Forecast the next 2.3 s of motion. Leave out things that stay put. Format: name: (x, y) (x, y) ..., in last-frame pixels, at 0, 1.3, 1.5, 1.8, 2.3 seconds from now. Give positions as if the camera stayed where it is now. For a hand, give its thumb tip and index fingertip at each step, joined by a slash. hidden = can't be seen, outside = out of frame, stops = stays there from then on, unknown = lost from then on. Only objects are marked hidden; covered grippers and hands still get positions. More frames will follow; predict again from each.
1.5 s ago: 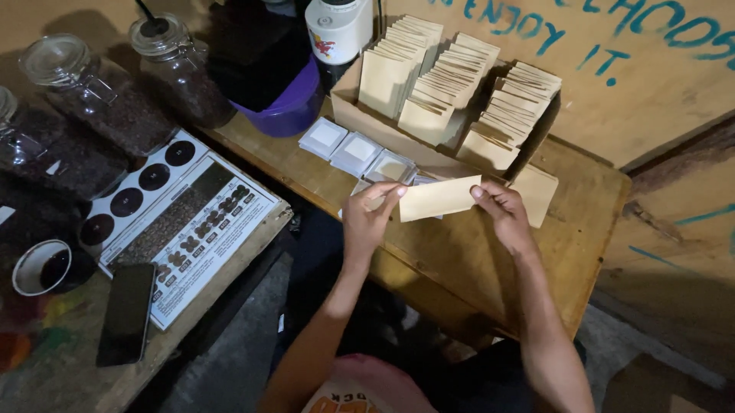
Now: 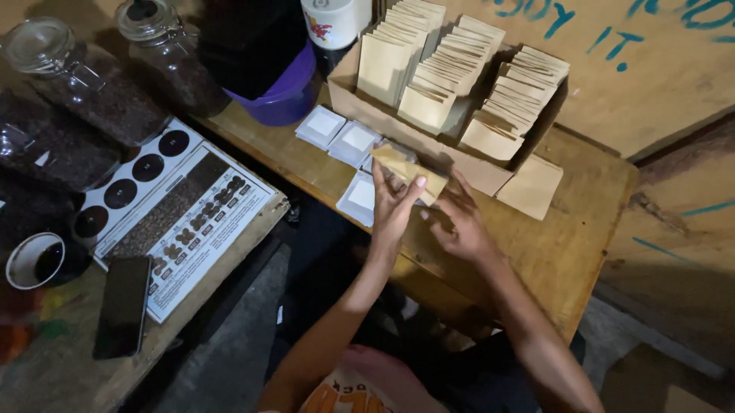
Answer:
tan kraft paper pouch: (410, 173) (359, 171) (360, 172) (359, 171) (379, 170)
white square filter sachet: hidden (428, 201) (431, 203) (435, 206) (451, 183)
left hand: (425, 179)/(376, 156) (363, 168)/(325, 167) (366, 172)/(328, 168) (369, 168)/(326, 163) (387, 164)/(341, 160)
right hand: (421, 214)/(419, 199) (420, 215)/(426, 190) (422, 221)/(443, 189) (424, 220)/(439, 177) (444, 186)/(452, 181)

